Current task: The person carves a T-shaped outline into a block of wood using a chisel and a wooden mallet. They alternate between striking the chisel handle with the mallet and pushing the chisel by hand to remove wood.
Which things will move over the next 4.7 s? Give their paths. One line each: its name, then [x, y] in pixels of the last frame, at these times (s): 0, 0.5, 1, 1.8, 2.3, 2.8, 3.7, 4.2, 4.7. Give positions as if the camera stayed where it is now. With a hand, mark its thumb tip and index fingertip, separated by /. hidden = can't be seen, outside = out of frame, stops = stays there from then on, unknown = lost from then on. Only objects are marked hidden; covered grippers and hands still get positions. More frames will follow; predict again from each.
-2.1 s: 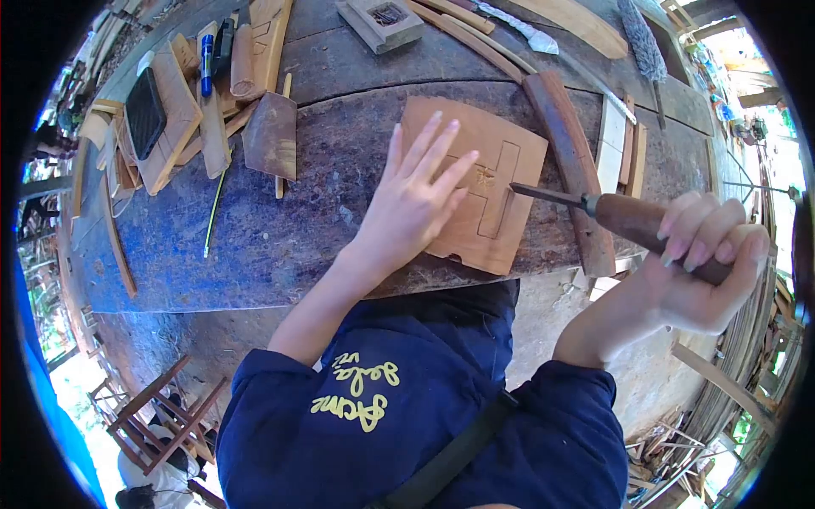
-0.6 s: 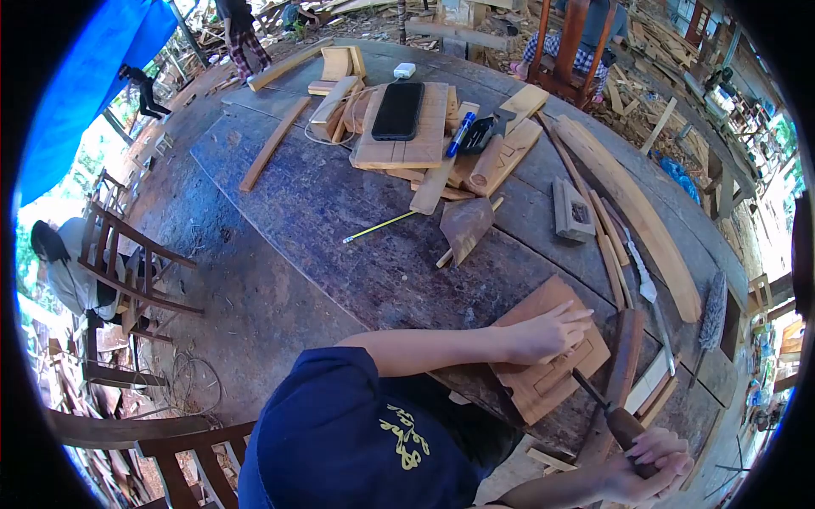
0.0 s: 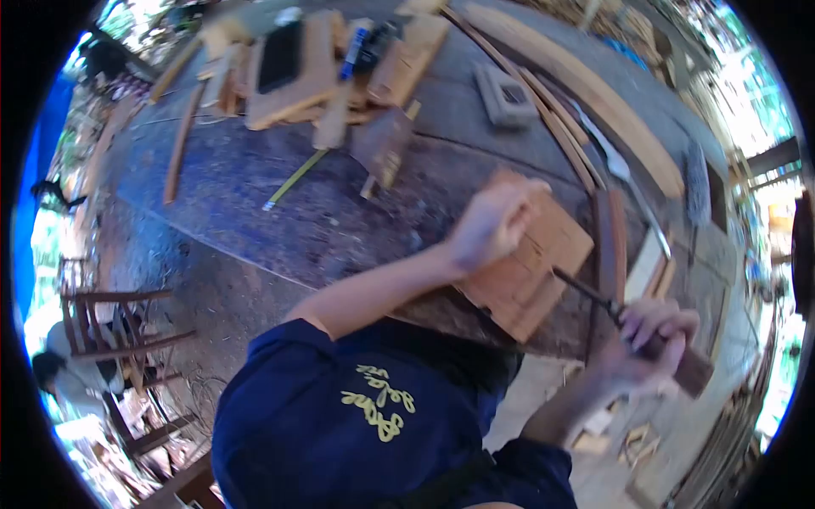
wooden-handled chisel: [641, 333] [642, 278] [633, 259] [628, 254] [629, 287] [626, 298] [677, 273] [641, 230] [637, 235]
wood block with T outline: [525, 258] [521, 262] [520, 260] [519, 258] [518, 258] [518, 260] [500, 268] stops
left hand: [531, 215]/[542, 196] [524, 200]/[538, 188] [520, 206]/[535, 198] [515, 189]/[531, 173] [507, 194]/[527, 171] [509, 194]/[526, 175] [560, 335]/[601, 320] outside unknown
right hand: [688, 345]/[671, 335] [694, 279]/[675, 280] [659, 231]/[644, 241] [695, 236]/[678, 248] [689, 280]/[669, 296] [683, 286]/[668, 302] [659, 228]/[650, 250] [611, 178]/[609, 202] [598, 183]/[601, 206]

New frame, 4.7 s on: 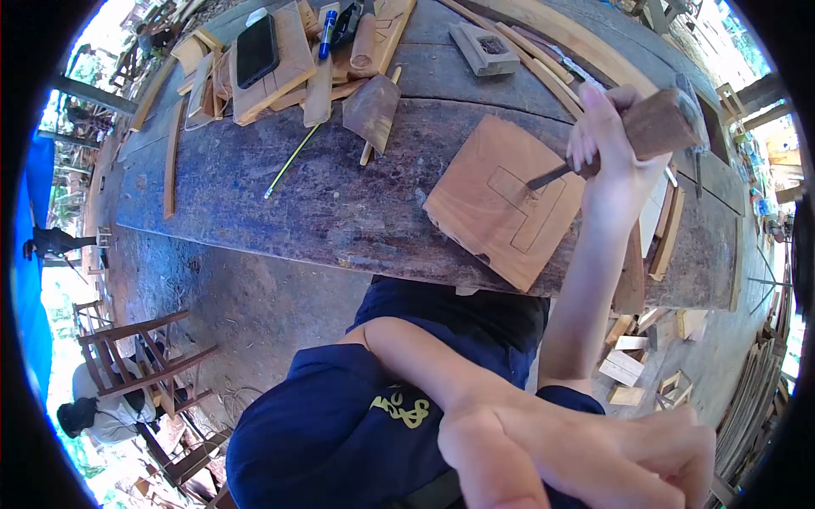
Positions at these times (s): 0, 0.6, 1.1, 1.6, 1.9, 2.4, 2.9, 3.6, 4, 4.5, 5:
wooden-handled chisel: [637, 134] [678, 143] [653, 138] [660, 151] [656, 142] [659, 159] [661, 181] [658, 182] [662, 176] [661, 164] [663, 164]
curved wooden stick mallet: [630, 271] [630, 271] [630, 235] [615, 244] [622, 258] [757, 240] [778, 148] [736, 158] [732, 148] [731, 144] [746, 154]
right hand: [585, 88]/[594, 111] [622, 126]/[641, 113] [633, 249]/[675, 235] [603, 274]/[626, 251] [600, 301]/[620, 276] [705, 329]/[747, 307] unknown

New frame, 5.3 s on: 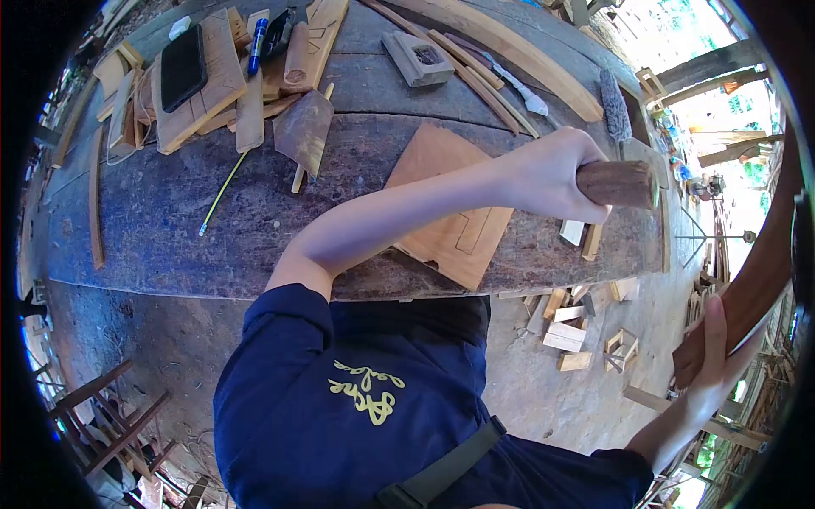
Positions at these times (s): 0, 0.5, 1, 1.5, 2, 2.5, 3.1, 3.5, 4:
wooden-handled chisel: [609, 182] [606, 188] [604, 191] [605, 165] [607, 141] [578, 80] [587, 116] [585, 118] [585, 129]
curved wooden stick mallet: [773, 248] [755, 206] [750, 207] [740, 213] [693, 220] [520, 257] stops
left hand: [601, 213]/[577, 202] [594, 216]/[577, 205] [599, 220]/[579, 206] [603, 203]/[582, 193] [608, 185]/[596, 172] [603, 124]/[606, 121] [595, 159]/[577, 154] [591, 158]/[574, 154] [588, 172]/[568, 165]
right hand: [716, 302]/[753, 283] [694, 293]/[733, 275] [684, 297]/[718, 277] [681, 300]/[715, 280] [642, 304]/[670, 272] [516, 315]/[537, 271] [513, 314]/[535, 271] stops

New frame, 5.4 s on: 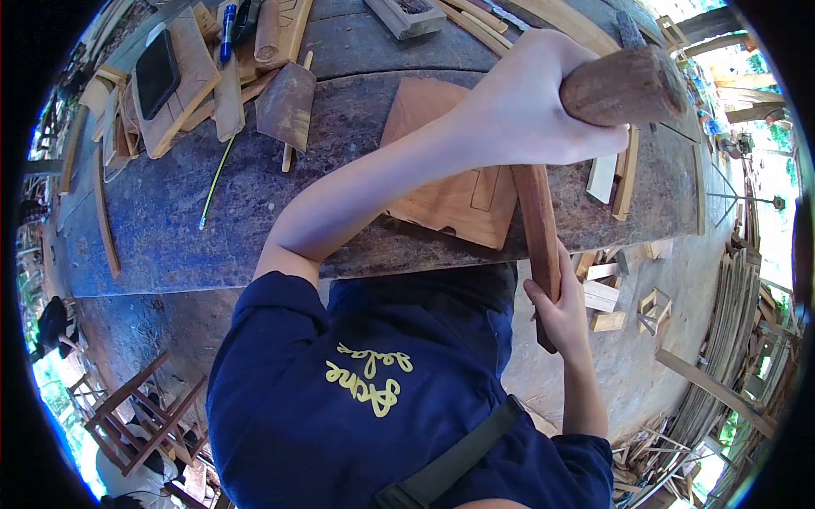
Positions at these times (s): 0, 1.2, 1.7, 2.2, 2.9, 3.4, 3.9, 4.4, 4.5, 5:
wooden-handled chisel: [609, 89] [605, 74] [609, 84] [619, 96] [619, 99] [621, 98] [611, 50] [611, 54] [601, 60] [607, 59]
curved wooden stick mallet: [539, 223] [538, 223] [538, 224] [752, 187] [726, 126] [720, 137] hidden hidden [694, 71] hidden
left hand: [616, 137]/[585, 125] [614, 129]/[582, 120] [617, 134]/[586, 125] [616, 137]/[598, 127] [616, 139]/[588, 126] [620, 138]/[594, 127] [618, 83]/[597, 80] [625, 89]/[607, 86] [627, 89]/[614, 82] [622, 87]/[599, 86]
right hand: [529, 285]/[550, 242] [527, 283]/[551, 239] [527, 284]/[551, 239] [692, 265]/[720, 256] [725, 290]/[729, 252] [698, 274]/[704, 231] unknown

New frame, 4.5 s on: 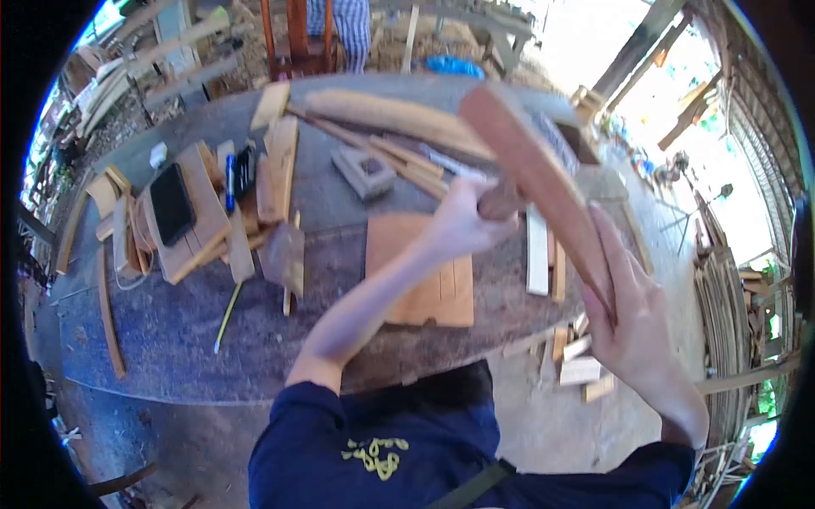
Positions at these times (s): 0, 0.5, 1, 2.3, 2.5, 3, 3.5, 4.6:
curved wooden stick mallet: [548, 191] [579, 169] [683, 113] [647, 158] [656, 162] [566, 212] [581, 209] [567, 215]
right hand: [600, 296]/[602, 221] [621, 278]/[642, 189] [677, 254]/[716, 182] [643, 284]/[673, 221] [651, 277]/[684, 220] [600, 315]/[612, 221] [616, 304]/[631, 240] [601, 313]/[622, 231]

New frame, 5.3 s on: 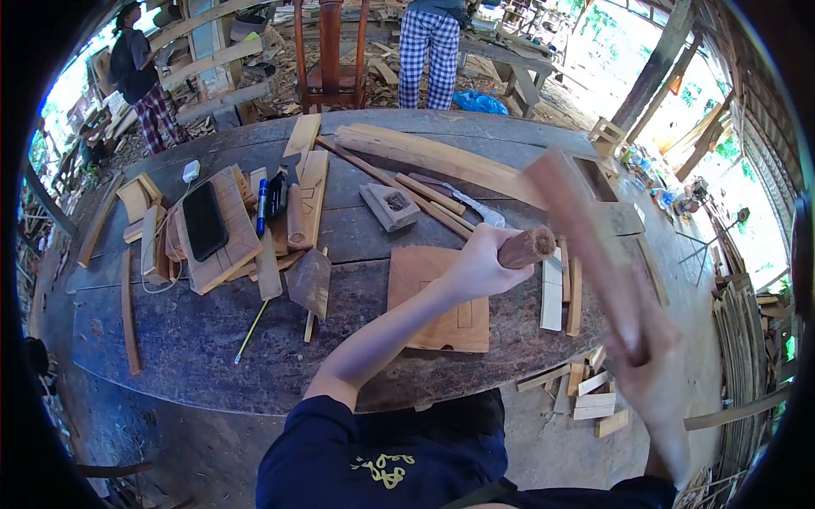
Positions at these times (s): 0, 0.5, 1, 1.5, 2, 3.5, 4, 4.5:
curved wooden stick mallet: [592, 248] [578, 266] [611, 236] [733, 251] [743, 275] [566, 244] [643, 224] [633, 248]
right hand: [608, 335]/[637, 261] [606, 352]/[622, 282] [625, 335]/[649, 263] [687, 319]/[673, 302] [658, 328]/[663, 291] [592, 320]/[599, 300] [646, 283]/[636, 286] [619, 285]/[612, 288]

